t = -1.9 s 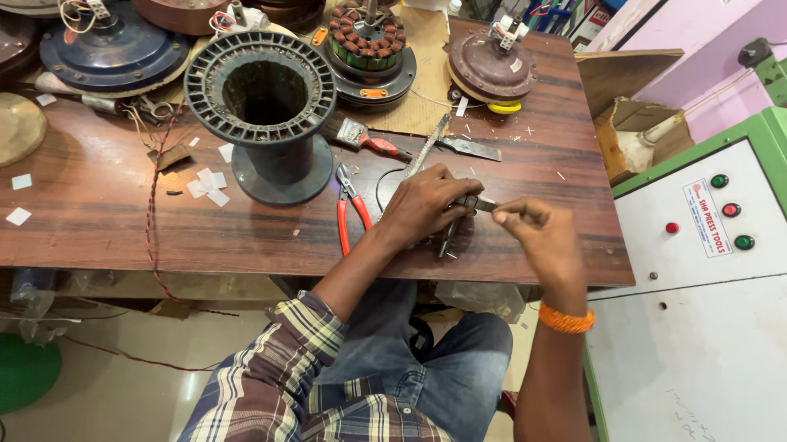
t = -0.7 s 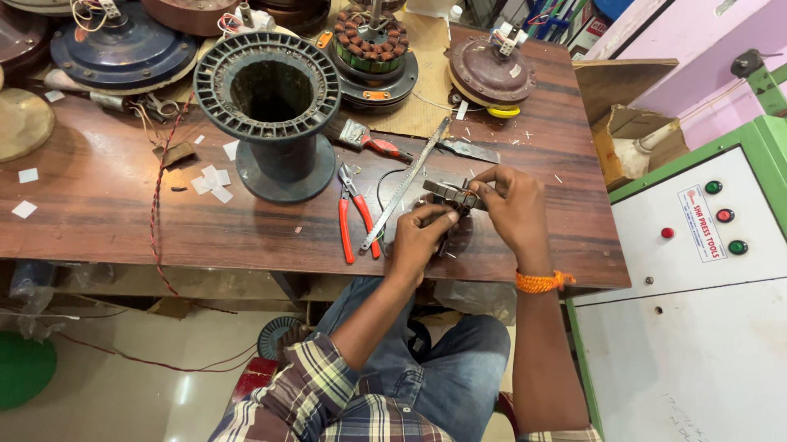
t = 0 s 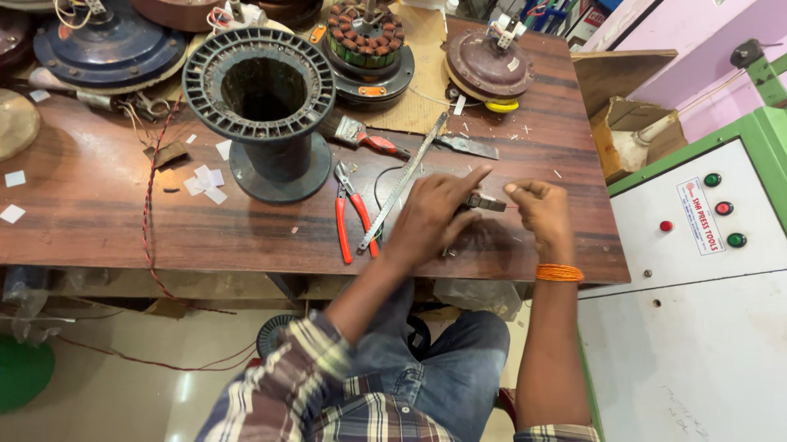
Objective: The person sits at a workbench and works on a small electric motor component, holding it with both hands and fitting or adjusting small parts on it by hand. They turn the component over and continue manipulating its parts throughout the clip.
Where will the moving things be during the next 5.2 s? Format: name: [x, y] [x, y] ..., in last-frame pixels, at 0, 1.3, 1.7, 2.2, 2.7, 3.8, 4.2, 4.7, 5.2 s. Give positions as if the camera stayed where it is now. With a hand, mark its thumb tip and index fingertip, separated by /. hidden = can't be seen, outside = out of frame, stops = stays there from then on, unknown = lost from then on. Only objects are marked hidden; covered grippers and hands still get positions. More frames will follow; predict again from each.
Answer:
left hand: [469, 216]/[477, 178] [462, 211]/[477, 190] [462, 209]/[478, 190] [460, 244]/[484, 222] [468, 240]/[465, 226] [462, 209]/[462, 209] [478, 218]/[488, 187] [471, 215]/[487, 186] [458, 245]/[479, 223]
right hand: [507, 190]/[508, 192] [488, 226]/[487, 223] [499, 221]/[490, 212] [479, 247]/[474, 234] [495, 209]/[499, 205] [488, 180]/[491, 182] [510, 187]/[511, 188] [498, 218]/[497, 215] [468, 246]/[468, 242]

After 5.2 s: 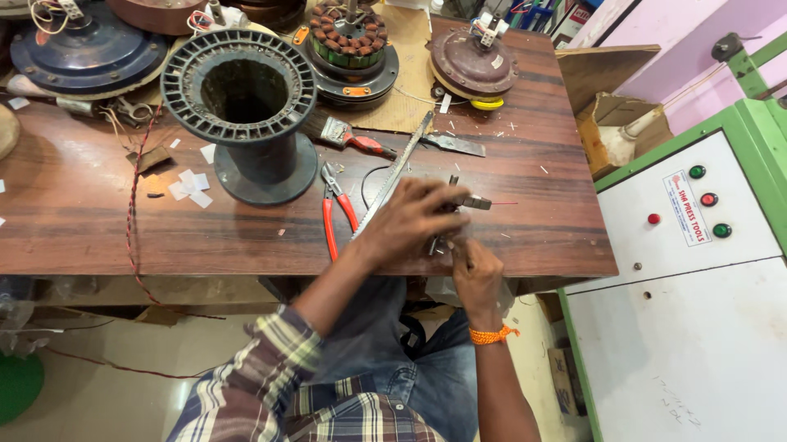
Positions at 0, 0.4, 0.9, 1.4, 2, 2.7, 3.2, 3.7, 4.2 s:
left hand: [443, 240]/[462, 219] [447, 235]/[448, 221] [447, 217]/[449, 212] [449, 205]/[446, 205] [458, 214]/[471, 185] [452, 223]/[476, 188] [443, 244]/[447, 233] [449, 221]/[449, 214] [450, 204]/[448, 208]
right hand: [454, 241]/[454, 238] [473, 240]/[481, 237] [467, 179]/[472, 176] [481, 179]/[486, 178] [495, 204]/[496, 203] [458, 236]/[461, 231] [464, 259]/[466, 252] [463, 184]/[469, 178] [479, 172]/[485, 169]

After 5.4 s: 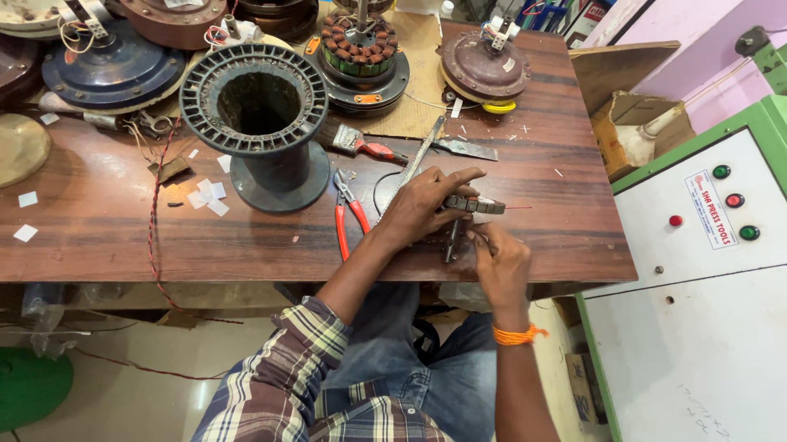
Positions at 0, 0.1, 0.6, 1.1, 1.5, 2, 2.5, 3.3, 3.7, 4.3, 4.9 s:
left hand: [465, 218]/[479, 169] [465, 220]/[477, 175] [464, 243]/[465, 222] [457, 223]/[458, 219] [460, 217]/[454, 213] [469, 221]/[479, 194] [466, 221]/[477, 198] [465, 220]/[477, 197] [466, 219]/[477, 195] [458, 261]/[466, 242] [459, 223]/[458, 220]
right hand: [474, 232]/[476, 228] [475, 239]/[473, 232] [487, 253]/[493, 249] [482, 191]/[482, 186] [487, 186]/[490, 187] [513, 203]/[513, 202] [493, 221]/[497, 218] [495, 217]/[494, 208] [484, 241]/[480, 226] [479, 277]/[477, 266] [475, 187]/[478, 184]

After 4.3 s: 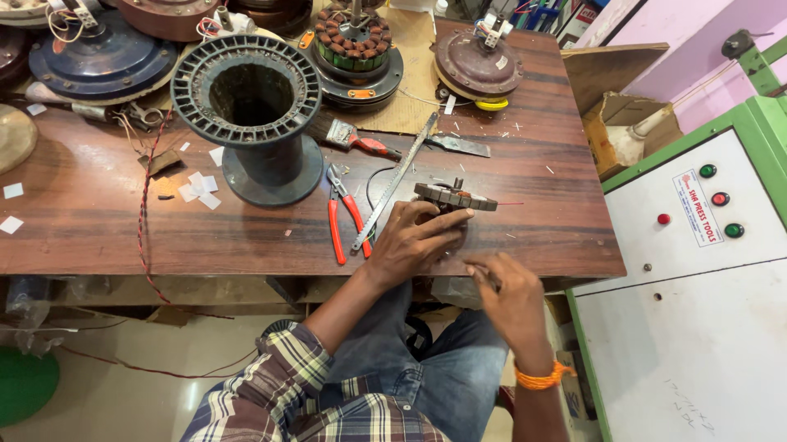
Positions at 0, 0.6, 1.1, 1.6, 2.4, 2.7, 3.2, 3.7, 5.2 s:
left hand: [449, 253]/[457, 234] [451, 216]/[450, 213] [449, 214]/[443, 202] [459, 213]/[469, 179] [454, 212]/[469, 189] [450, 206]/[467, 186] [442, 261]/[455, 238] [449, 225]/[444, 222] [463, 213]/[479, 176]
right hand: [470, 269]/[468, 258] [466, 180]/[469, 177] [484, 183]/[486, 186] [501, 209]/[502, 208] [464, 235]/[468, 231] [456, 249]/[456, 242] [458, 262]/[454, 248] [464, 203]/[470, 199] [508, 190]/[507, 187]

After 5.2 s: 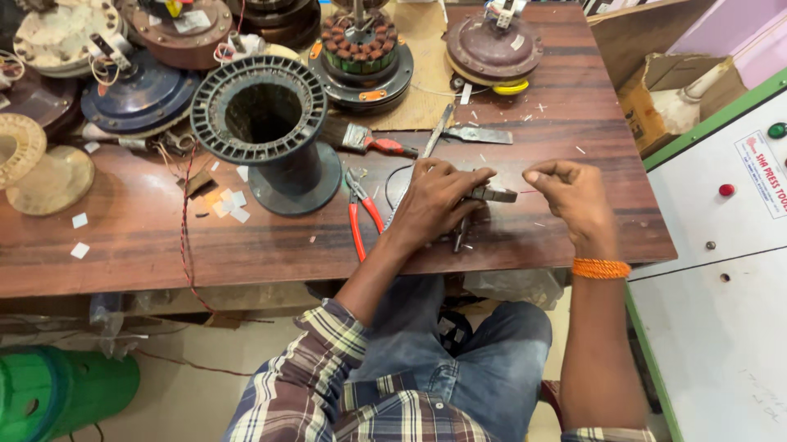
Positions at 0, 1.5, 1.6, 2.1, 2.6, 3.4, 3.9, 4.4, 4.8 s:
metal motor stator with shaft: [480, 193] [460, 191] [458, 190] [468, 190] [474, 194] [472, 193] [467, 190] [463, 188] [472, 187]
left hand: [479, 207]/[491, 167] [469, 221]/[466, 212] [467, 215]/[464, 208] [466, 204]/[465, 204] [478, 213]/[485, 168] [462, 228]/[486, 205] [469, 236]/[461, 225] [469, 213]/[468, 213] [472, 200]/[471, 202]
right hand: [529, 177]/[528, 175] [489, 203]/[497, 198] [485, 186]/[490, 181] [497, 167]/[502, 162] [526, 179]/[527, 178] [476, 239]/[477, 232] [495, 223]/[501, 217] [482, 170]/[487, 167] [505, 162]/[511, 157]

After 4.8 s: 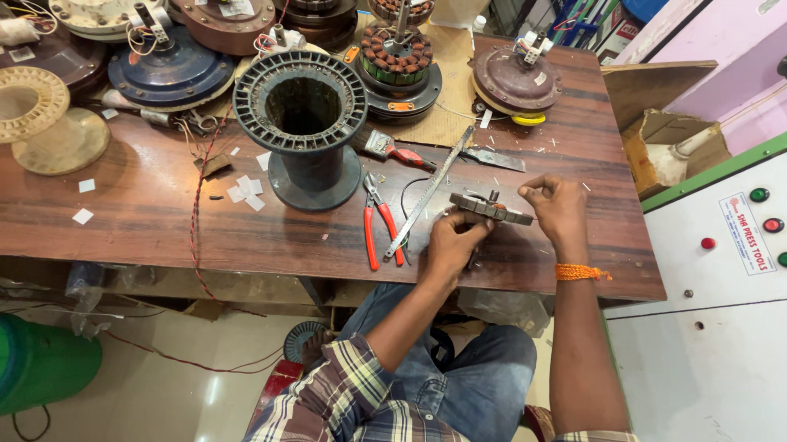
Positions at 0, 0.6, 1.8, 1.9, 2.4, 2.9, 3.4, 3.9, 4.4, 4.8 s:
left hand: [490, 221]/[487, 223] [497, 230]/[515, 202] [486, 260]/[491, 247] [491, 248]/[489, 238] [490, 232]/[493, 233] [492, 233]/[496, 232] [488, 226]/[491, 227] [490, 226]/[490, 223] [494, 218]/[490, 219] [501, 223]/[515, 202]
right hand: [523, 189]/[528, 186] [556, 222]/[554, 222] [514, 269]/[521, 261] [517, 243]/[528, 240] [511, 196]/[512, 193] [509, 195]/[511, 196] [508, 185]/[511, 186] [507, 182]/[508, 178] [513, 192]/[514, 192] [546, 206]/[551, 208]

